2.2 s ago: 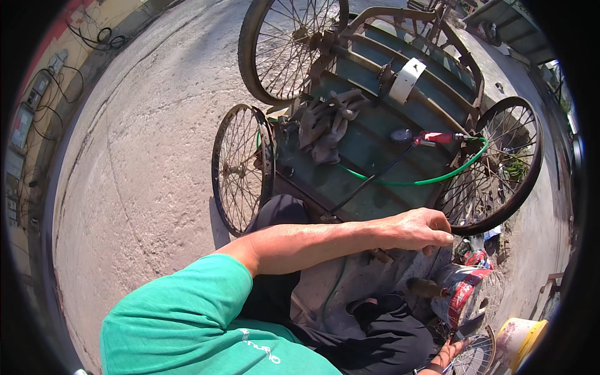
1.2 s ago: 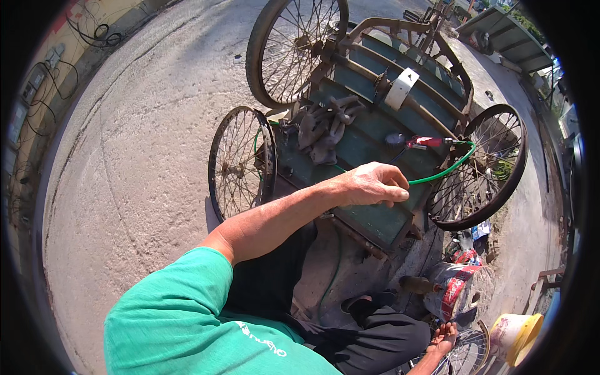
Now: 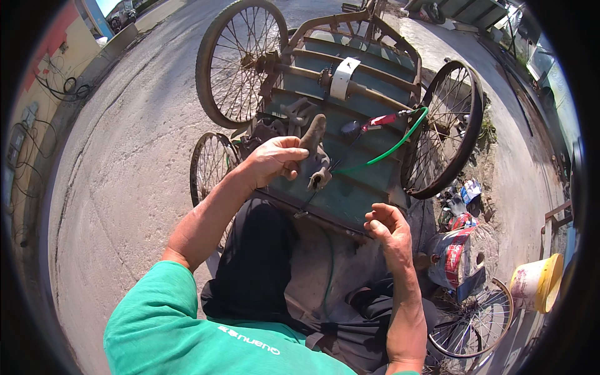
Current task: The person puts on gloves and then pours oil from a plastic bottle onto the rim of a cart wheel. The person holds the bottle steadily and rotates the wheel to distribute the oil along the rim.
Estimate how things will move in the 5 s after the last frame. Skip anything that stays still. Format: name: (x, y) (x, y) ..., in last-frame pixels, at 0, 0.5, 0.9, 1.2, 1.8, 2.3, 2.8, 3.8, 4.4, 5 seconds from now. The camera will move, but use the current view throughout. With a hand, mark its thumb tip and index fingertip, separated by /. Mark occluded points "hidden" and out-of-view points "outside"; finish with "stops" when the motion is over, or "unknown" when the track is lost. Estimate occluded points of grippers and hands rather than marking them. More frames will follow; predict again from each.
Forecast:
dark work glove: (310, 145) (398, 213) (399, 213) (395, 212) (386, 216) (386, 222) (386, 217) (341, 188) stops
grey work glove: (317, 169) (317, 169) (317, 169) (317, 169) (317, 169) (317, 169) (317, 169) (317, 169) (285, 154) (404, 198)
left hand: (307, 151)/(307, 152) (394, 215)/(390, 217) (392, 229)/(390, 211) (386, 219)/(384, 204) (379, 210)/(376, 205) (380, 204)/(379, 205) (381, 216)/(376, 210) (343, 159)/(341, 149) (289, 150)/(287, 148) (382, 238)/(391, 229)
right hand: (371, 222)/(373, 207) (385, 234)/(390, 223) (383, 233)/(395, 216) (380, 236)/(396, 217) (386, 233)/(394, 216) (396, 226)/(394, 225) (393, 226)/(395, 222) (385, 231)/(391, 221) (377, 234)/(383, 222) (401, 215)/(387, 207)

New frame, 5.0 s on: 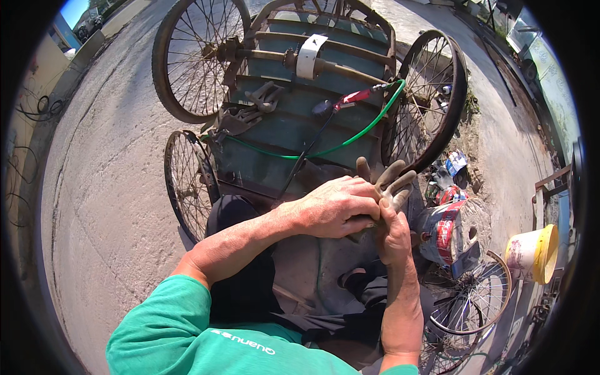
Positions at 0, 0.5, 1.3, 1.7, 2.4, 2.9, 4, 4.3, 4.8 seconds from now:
grey work glove: (384, 189) (380, 194) (365, 190) (357, 209) (372, 203) (365, 196) (358, 190) (348, 194) (348, 205)
left hand: (366, 227)/(375, 217) (363, 202)/(370, 194) (367, 192)/(365, 181) (355, 197)/(360, 191) (350, 215)/(367, 209) (362, 184)/(364, 190) (359, 192)/(386, 178) (367, 195)/(376, 184) (372, 193)/(383, 201)
right hand: (385, 200)/(368, 191) (401, 198)/(387, 183) (354, 220)/(362, 208) (361, 209)/(362, 206) (382, 203)/(385, 203) (334, 229)/(340, 227) (321, 239)/(333, 237) (311, 244)/(320, 242) (313, 247)/(320, 240)

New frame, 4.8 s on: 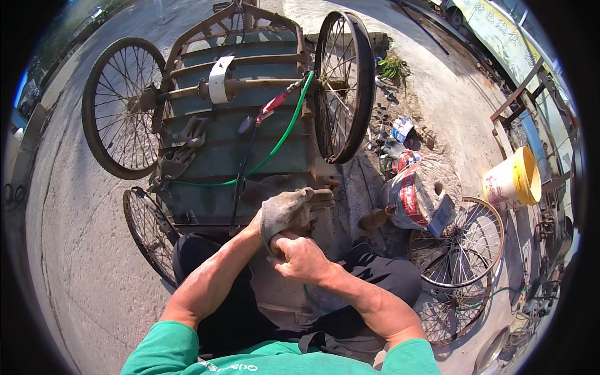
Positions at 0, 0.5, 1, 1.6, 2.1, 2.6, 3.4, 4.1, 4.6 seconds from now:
grey work glove: (291, 210) (291, 204) (280, 192) (267, 178) hidden hidden hidden hidden hidden
grey work glove: (192, 133) (192, 133) (192, 133) (192, 133) (192, 133) (192, 133) (189, 132) (288, 181) (332, 174)
left hand: (308, 191)/(325, 194) (309, 183)/(329, 175) (289, 162)/(307, 158) (261, 137)/(300, 138) (247, 168)/(320, 199) (291, 194)/(356, 235) (209, 143)/(199, 134) (236, 172)/(241, 170) (262, 145)/(267, 151)
right hand: (273, 260)/(277, 251) (272, 260)/(273, 249) (261, 263)/(268, 256) (260, 251)/(265, 245) (297, 223)/(290, 219) (283, 222)/(280, 220) (263, 244)/(263, 245) (300, 188)/(291, 157) (333, 191)/(330, 184)

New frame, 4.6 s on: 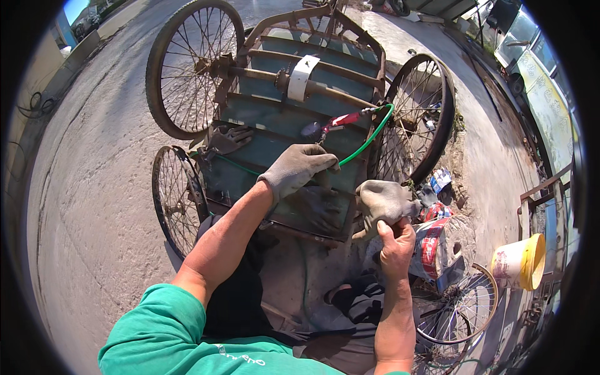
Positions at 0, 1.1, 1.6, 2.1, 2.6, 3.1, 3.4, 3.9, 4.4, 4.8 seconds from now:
grey work glove: (382, 206) (342, 224) (345, 228) (347, 225) (353, 210) (363, 213) (360, 212) (361, 215) (357, 214) (360, 210)
left hand: (334, 158)/(335, 165) (347, 182)/(342, 162) (354, 212)/(358, 207) (345, 155)/(330, 187) (356, 212)/(350, 218) (351, 210)/(344, 210) (354, 219)/(348, 215) (349, 219)/(352, 213) (351, 204)/(345, 206) (354, 215)/(351, 208)
right hand: (381, 223)/(380, 215) (349, 248)/(347, 230) (351, 230)/(355, 228) (356, 228)/(359, 227) (351, 231)/(358, 223) (374, 223)/(376, 222) (360, 231)/(363, 219) (363, 226)/(365, 224) (345, 244)/(348, 239) (378, 218)/(380, 215)

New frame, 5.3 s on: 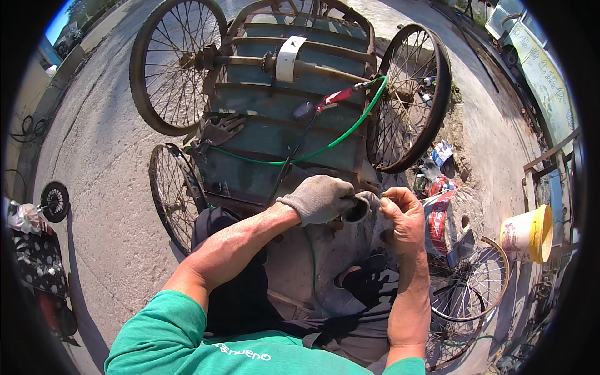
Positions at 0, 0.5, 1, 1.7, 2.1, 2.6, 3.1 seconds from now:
grey work glove: (363, 206) (363, 197) (376, 182) (384, 182) (368, 200) (400, 200) hidden
left hand: (351, 204)/(346, 199) (356, 201)/(347, 195) (360, 221)/(359, 212) (374, 253)/(372, 246) (363, 262)/(354, 255) (387, 265)/(382, 256) (371, 215)/(374, 209)
right hand: (382, 199)/(383, 193) (362, 217)/(361, 213) (380, 192)/(379, 167) (379, 209)/(383, 188) (373, 171)/(358, 167) (402, 165)/(396, 157) (411, 246)/(409, 251)

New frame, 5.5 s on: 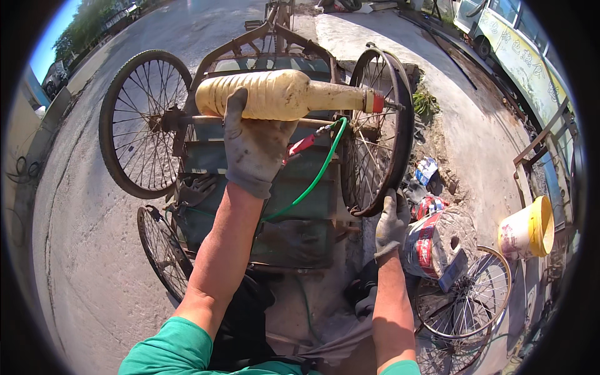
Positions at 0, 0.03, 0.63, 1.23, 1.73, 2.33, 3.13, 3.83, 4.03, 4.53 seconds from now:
yellowish plastic oil bottle with red cap: (277, 96) (279, 92) (293, 47) (302, 27) (304, 28) (305, 45) (303, 43) (300, 55) stops
left hand: (239, 93)/(263, 79) (242, 84)/(265, 72) (285, 30)/(298, 31) (301, 8)/(304, 11) (303, 8)/(305, 10) (300, 22)/(314, 26) (298, 21)/(310, 26) (293, 30)/(306, 36) (294, 31)/(304, 37) (300, 26)/(310, 33)
right hand: (392, 194)/(389, 189) (389, 195)/(384, 191) (394, 175)/(398, 162) (392, 175)/(386, 172) (392, 176)/(387, 176) (393, 169)/(389, 166) (395, 164)/(391, 161) (389, 170)/(400, 146) (390, 164)/(398, 144) (393, 162)/(395, 145)

